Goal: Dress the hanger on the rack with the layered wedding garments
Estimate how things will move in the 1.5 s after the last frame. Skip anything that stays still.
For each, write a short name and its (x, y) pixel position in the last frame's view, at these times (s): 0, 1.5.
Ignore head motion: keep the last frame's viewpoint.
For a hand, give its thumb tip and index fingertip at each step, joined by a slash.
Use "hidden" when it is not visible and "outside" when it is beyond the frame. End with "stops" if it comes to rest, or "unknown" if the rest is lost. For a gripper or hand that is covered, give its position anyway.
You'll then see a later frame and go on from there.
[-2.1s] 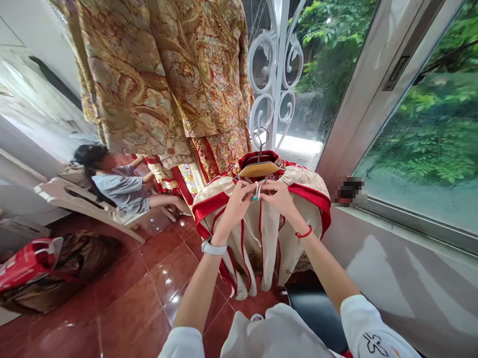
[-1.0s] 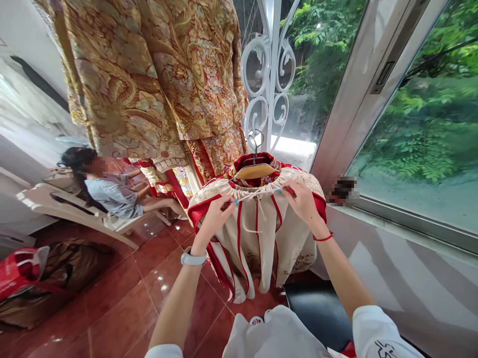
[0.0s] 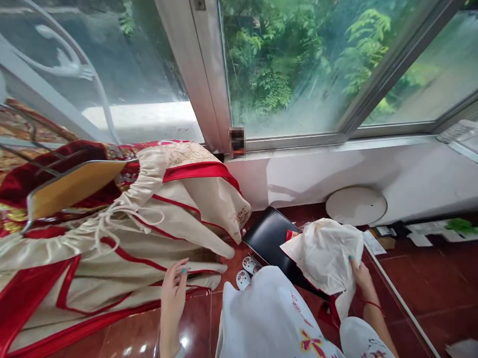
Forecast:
cream and gold embroidered jacket with red trim: (326, 255) (223, 308)
left hand: (185, 269)/(186, 262) (203, 327)/(205, 328)
right hand: (353, 255)/(355, 256) (244, 309)/(215, 283)

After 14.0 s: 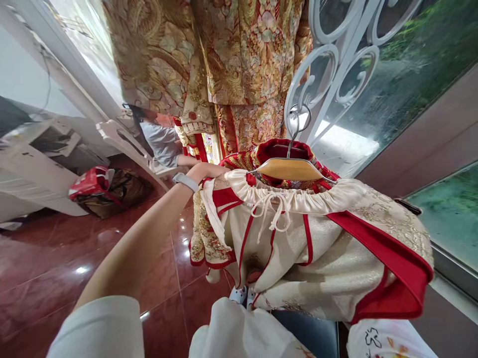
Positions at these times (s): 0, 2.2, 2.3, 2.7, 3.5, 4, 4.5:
cream and gold embroidered jacket with red trim: hidden (349, 160) (366, 165) (354, 172) (340, 182) (354, 191) (331, 193)

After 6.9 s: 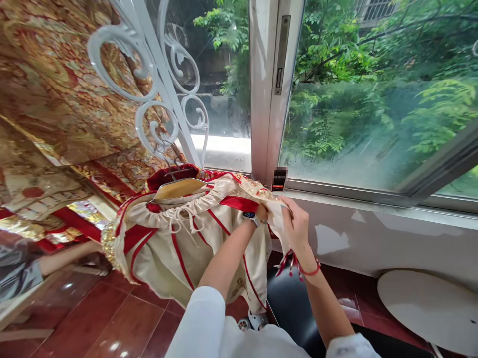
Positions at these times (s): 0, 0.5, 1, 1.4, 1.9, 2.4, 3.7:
cream and gold embroidered jacket with red trim: (248, 189) (243, 190) (239, 198) (234, 200) (231, 211) (194, 233) (186, 237)
right hand: (289, 209)/(280, 203) (261, 224)/(255, 207) (246, 238)/(242, 225) (225, 224)/(233, 218) (232, 233)/(241, 239) (218, 249)/(220, 254) (207, 190)/(211, 185)

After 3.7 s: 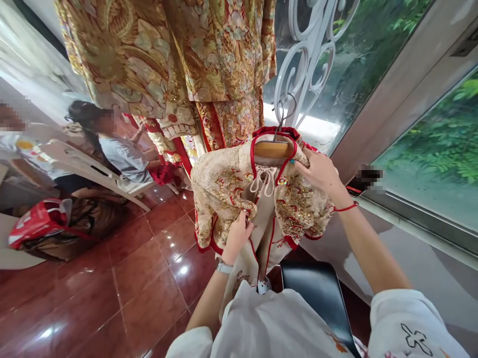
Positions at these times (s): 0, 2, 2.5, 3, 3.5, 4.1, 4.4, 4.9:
cream and gold embroidered jacket with red trim: (254, 194) (253, 192) (260, 190) (259, 190) (261, 191) (262, 194) (267, 196) (266, 192)
left hand: (250, 222)/(252, 216) (228, 243)/(227, 249) (192, 202)/(193, 188) (220, 181)/(214, 161) (229, 192)/(220, 166) (238, 182)/(227, 162) (234, 177)/(224, 165) (239, 171)/(238, 159)
right hand: (293, 160)/(295, 157) (238, 155)/(259, 161) (249, 188)/(257, 171) (241, 213)/(241, 213) (262, 198)/(261, 201) (265, 233)/(265, 222) (292, 218)/(289, 214) (270, 220)/(267, 215)

